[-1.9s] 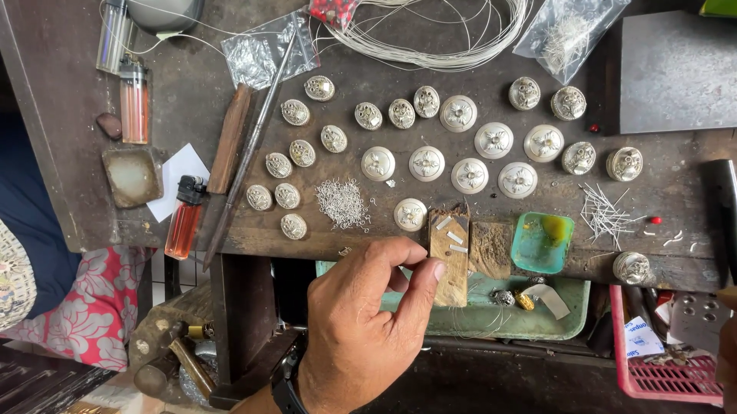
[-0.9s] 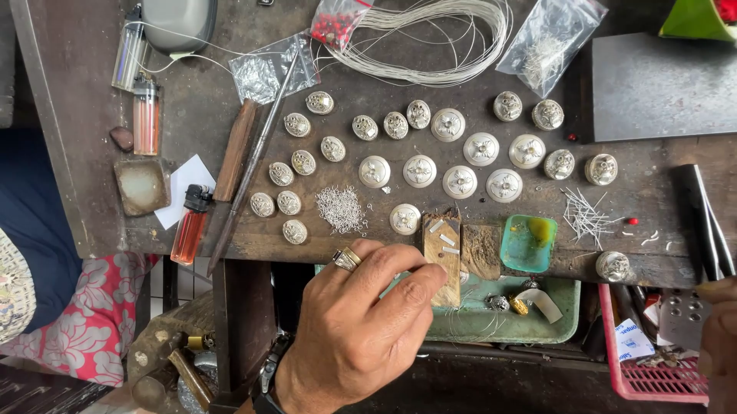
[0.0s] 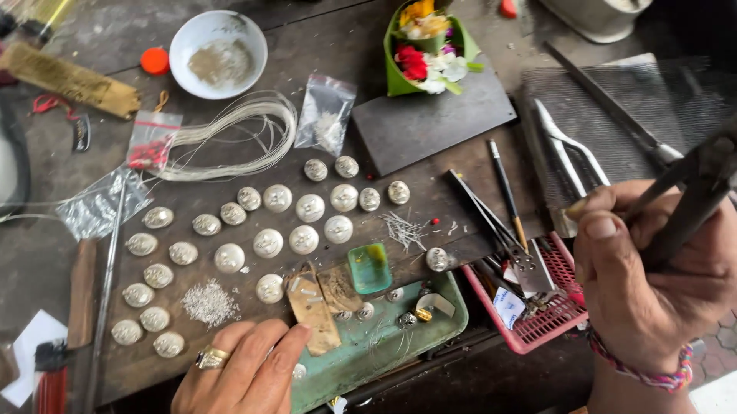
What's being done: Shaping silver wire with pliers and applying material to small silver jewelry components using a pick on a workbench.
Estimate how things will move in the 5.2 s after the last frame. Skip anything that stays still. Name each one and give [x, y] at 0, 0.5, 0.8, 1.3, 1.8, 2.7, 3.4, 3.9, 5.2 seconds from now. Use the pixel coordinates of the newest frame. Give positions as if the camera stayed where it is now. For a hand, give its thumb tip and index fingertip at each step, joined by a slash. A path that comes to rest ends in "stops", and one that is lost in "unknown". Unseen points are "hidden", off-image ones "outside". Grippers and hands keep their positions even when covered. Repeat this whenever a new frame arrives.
silver metal pliers: [567, 149] [567, 149] [567, 149] [563, 144] [463, 343] [391, 402] [387, 411] [383, 398] outside
dark-handled pointed pliers: [689, 193] [619, 131] [619, 135] [600, 123] hidden hidden hidden hidden hidden
short silver wire piece: hidden hidden hidden hidden hidden [318, 392] [311, 407] hidden hidden
left hand: [256, 350]/[304, 330] [294, 351]/[305, 345] [314, 405]/[309, 389] [334, 387]/[333, 385] outside/[294, 413] [289, 405]/[297, 400] outside outside outside
right hand: [607, 211]/[643, 233] [626, 157]/[640, 158] [629, 159]/[631, 155] [592, 188]/[604, 189] [466, 368]/[461, 366] [388, 410]/outside [388, 407]/outside outside outside

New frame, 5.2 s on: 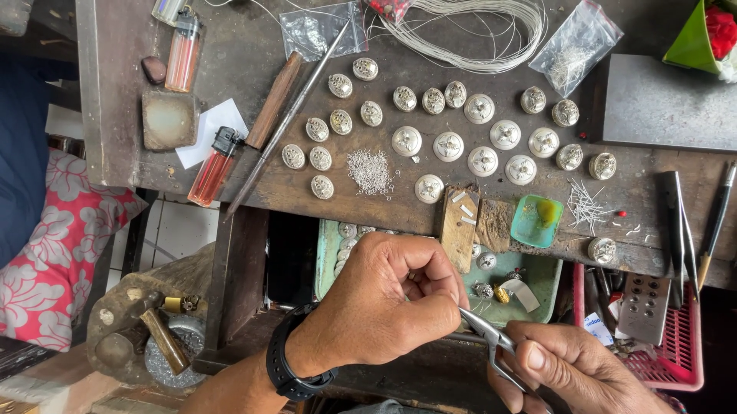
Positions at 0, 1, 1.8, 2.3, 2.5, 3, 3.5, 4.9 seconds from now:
silver metal pliers: [502, 347] [535, 346] [539, 345] [535, 349] [534, 351] [533, 353] [528, 349] [520, 351]
short silver wire piece: hidden [492, 300] [497, 301] [499, 310] [499, 313] [499, 316] [499, 308] hidden
left hand: [445, 305]/[447, 314] [491, 294]/[498, 291] [494, 297]/[501, 292] [496, 301]/[503, 302] [495, 300]/[501, 305] [493, 303]/[503, 311] [492, 300]/[503, 307] [488, 310]/[487, 311]
right hand: [525, 350]/[509, 405] [562, 346]/[584, 393] [569, 349]/[586, 393] [563, 350]/[578, 392] [563, 349]/[578, 394] [564, 352]/[582, 395] [556, 353]/[576, 397] [549, 355]/[559, 396]

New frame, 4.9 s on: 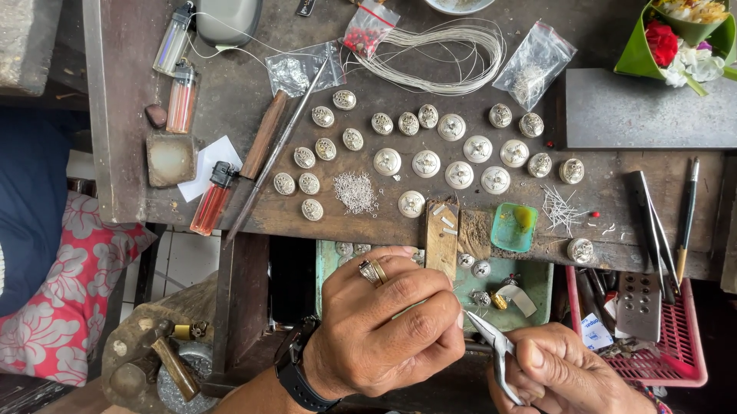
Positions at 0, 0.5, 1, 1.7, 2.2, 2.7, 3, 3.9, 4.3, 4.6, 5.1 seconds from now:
silver metal pliers: [502, 348] [500, 348] [497, 347] [496, 346] [499, 346] [497, 319] [492, 322] [696, 238] outside outside outside
left hand: [450, 307]/[451, 308] [450, 309]/[451, 308] [446, 302]/[450, 307] [448, 304]/[451, 308] [453, 301]/[456, 311] [452, 287]/[455, 292] [458, 289]/[460, 293] [405, 291]/[413, 281] [415, 282]/[415, 282] [418, 285]/[417, 284] [448, 286]/[445, 290]
right hand: [526, 349]/[542, 390] [523, 349]/[538, 391] [520, 354]/[537, 390] [517, 355]/[535, 396] [519, 352]/[526, 403] [503, 340]/[505, 350] [500, 343]/[499, 344] outside/[731, 283] outside outside outside

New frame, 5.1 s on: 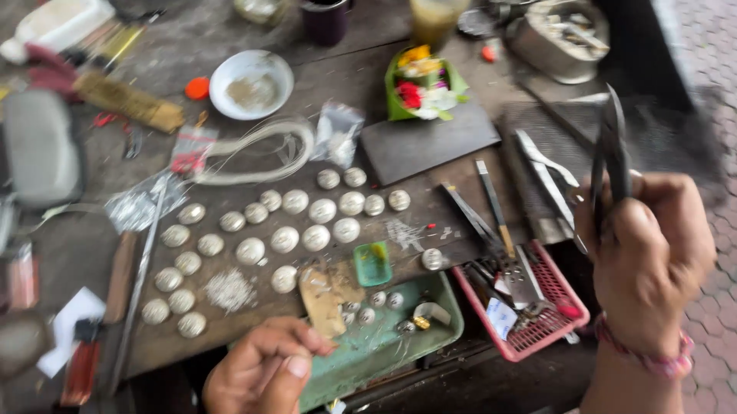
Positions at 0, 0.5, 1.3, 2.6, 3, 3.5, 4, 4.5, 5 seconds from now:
dark-handled pointed pliers: [610, 167] [259, 388] [231, 391] [246, 388] [257, 393] [378, 379] [285, 379] [241, 400] [242, 400]
left hand: [303, 356]/[303, 361] [269, 355]/[264, 369] [270, 353]/[256, 369] [275, 352]/[260, 368] [276, 354]/[267, 369] [358, 377]/[358, 385] [280, 354]/[273, 365] [268, 358]/[262, 376] [271, 357]/[263, 375]
right hand: [626, 202]/[618, 202] [356, 385]/[370, 395] [344, 385]/[364, 396] [348, 387]/[366, 385] [357, 387]/[376, 385] [385, 399]/[423, 390] [357, 387]/[362, 398] [342, 389]/[363, 404] [344, 393]/[363, 402]

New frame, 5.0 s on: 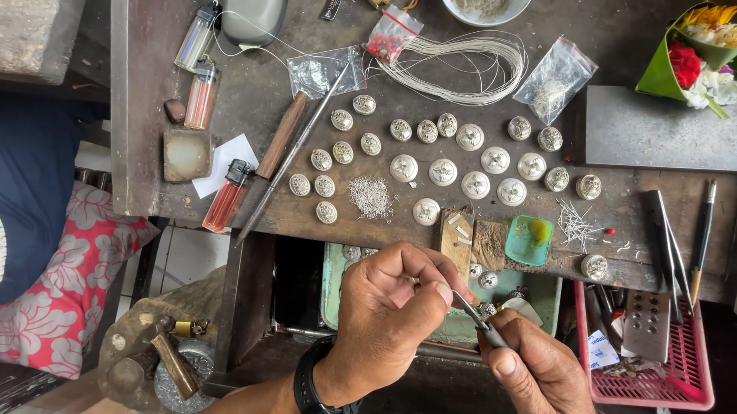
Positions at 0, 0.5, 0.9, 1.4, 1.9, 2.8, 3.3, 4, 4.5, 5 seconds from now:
dark-handled pointed pliers: [492, 335] [492, 335] [491, 335] [491, 334] [492, 335] [496, 336] [581, 401] [681, 327] [637, 259] [727, 270]
left hand: [447, 289]/[437, 303] [446, 288]/[438, 300] [447, 289]/[438, 300] [447, 289]/[438, 300] [448, 291]/[437, 301] [450, 290]/[441, 302] [532, 353]/[517, 361] [485, 369]/[495, 359] [513, 366]/[510, 360] [493, 349]/[506, 357]
right hand: [497, 358]/[492, 372] [496, 356]/[492, 368] [496, 358]/[491, 372] [499, 358]/[481, 365] [500, 357]/[489, 367] [508, 360]/[496, 366] [631, 412]/[605, 405] [680, 313]/[709, 334] [694, 276]/[688, 281] outside

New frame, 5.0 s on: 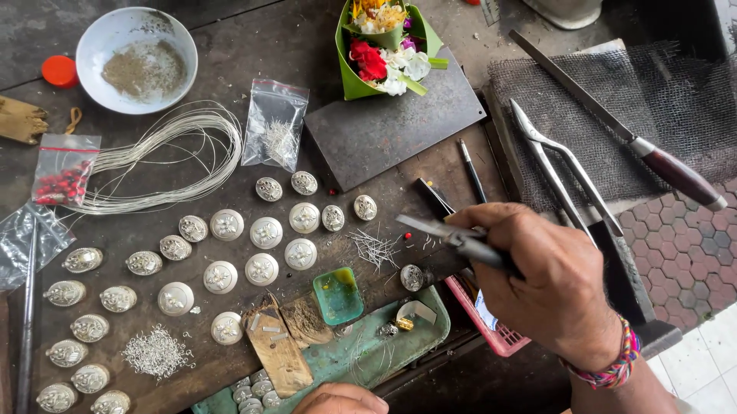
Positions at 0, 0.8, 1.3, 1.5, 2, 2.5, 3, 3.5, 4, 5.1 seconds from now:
dark-handled pointed pliers: [474, 246] [646, 143] [609, 138] [585, 142] stops
left hand: outside/[380, 412] outside outside outside outside outside outside outside outside unknown
right hand: [474, 235]/[501, 261] [630, 164]/[645, 179] [606, 160]/[631, 169] [605, 169]/[621, 172] [566, 208]/[599, 195] [567, 198]/[598, 204] [570, 210]/[602, 215] [568, 230]/[594, 233] [544, 240]/[568, 245] [663, 224]/[678, 232]

